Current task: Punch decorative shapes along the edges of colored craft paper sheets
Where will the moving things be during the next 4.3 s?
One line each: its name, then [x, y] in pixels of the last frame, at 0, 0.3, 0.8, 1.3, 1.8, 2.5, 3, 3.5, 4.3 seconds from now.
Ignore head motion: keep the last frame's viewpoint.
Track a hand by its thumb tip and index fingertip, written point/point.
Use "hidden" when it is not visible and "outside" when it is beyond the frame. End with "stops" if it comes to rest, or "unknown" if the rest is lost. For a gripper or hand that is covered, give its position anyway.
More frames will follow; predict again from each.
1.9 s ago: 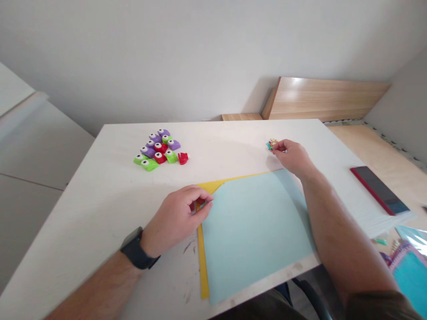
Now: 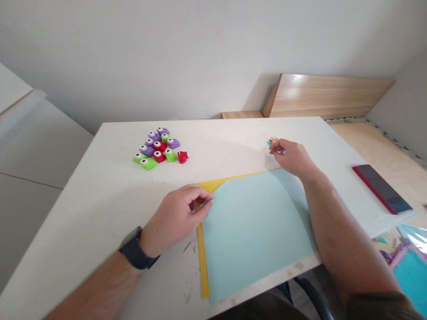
purple craft punch: [281, 152] [281, 152] [280, 153] [280, 153] [282, 150] [282, 151] [279, 150] [274, 152] [268, 155]
left hand: [210, 203]/[211, 203] [210, 204]/[211, 203] [210, 203]/[211, 203] [207, 196]/[207, 189] [209, 201]/[210, 194] [212, 214]/[218, 213] stops
right hand: [277, 155]/[270, 151] [278, 155]/[271, 150] [277, 156]/[269, 151] [277, 156]/[269, 152] [279, 154]/[272, 150] [278, 145]/[276, 140] [276, 141]/[274, 140] [272, 139]/[265, 142] [270, 147]/[260, 147]

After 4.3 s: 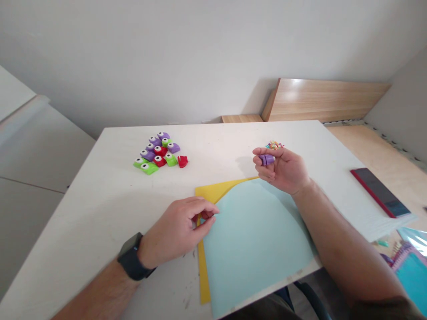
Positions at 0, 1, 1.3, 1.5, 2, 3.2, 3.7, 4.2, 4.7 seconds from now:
purple craft punch: [267, 160] [256, 161] [258, 160] [261, 156] [274, 147] [291, 153] [295, 161] stops
left hand: [212, 219]/[217, 218] [211, 213]/[215, 210] [211, 212]/[215, 209] [211, 212]/[215, 209] [210, 211]/[214, 207] [203, 201]/[203, 200] stops
right hand: [269, 152]/[259, 152] [258, 162]/[254, 158] [258, 158]/[256, 156] [259, 157]/[258, 155] [271, 147]/[271, 145] [293, 145]/[292, 154] [296, 153]/[298, 159] [302, 144]/[305, 147] [218, 154]/[224, 149]

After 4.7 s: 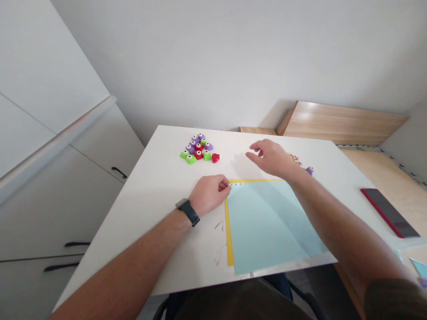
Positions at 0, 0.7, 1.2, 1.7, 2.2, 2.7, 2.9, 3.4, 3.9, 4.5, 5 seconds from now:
red craft punch: [216, 157] [222, 153] [258, 168] [263, 167] [259, 169] [258, 173] [256, 172] [255, 175] stops
right hand: [248, 153]/[251, 150] [222, 159]/[221, 149] [258, 162]/[252, 164] [264, 163]/[260, 165] [259, 175]/[258, 165] [255, 179]/[252, 171] [256, 178]/[252, 168] [256, 180]/[252, 173] [257, 181]/[252, 176] stops

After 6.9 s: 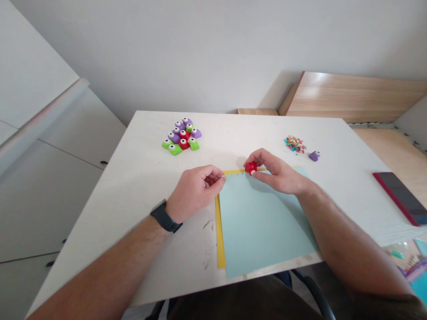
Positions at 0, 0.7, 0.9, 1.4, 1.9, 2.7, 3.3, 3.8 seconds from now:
red craft punch: [251, 167] [250, 168] [250, 169] [249, 174] stops
right hand: [253, 174]/[249, 167] [253, 175]/[249, 166] [253, 176]/[249, 168] [252, 181]/[245, 173] [252, 184]/[243, 170] [251, 185]/[244, 176] stops

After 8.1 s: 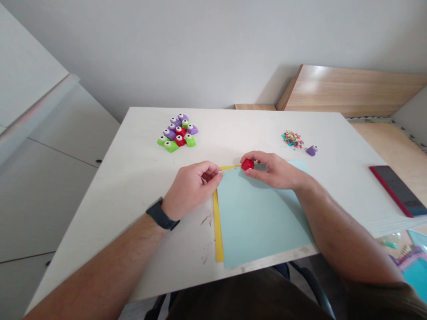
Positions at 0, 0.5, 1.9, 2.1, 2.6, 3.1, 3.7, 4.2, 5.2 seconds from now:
right hand: [247, 174]/[241, 167] [246, 176]/[241, 167] [248, 172]/[242, 166] [248, 171]/[242, 166] [247, 170]/[241, 164] [248, 168]/[241, 162] [253, 163]/[245, 158] [255, 169]/[245, 158] [254, 172]/[245, 161]

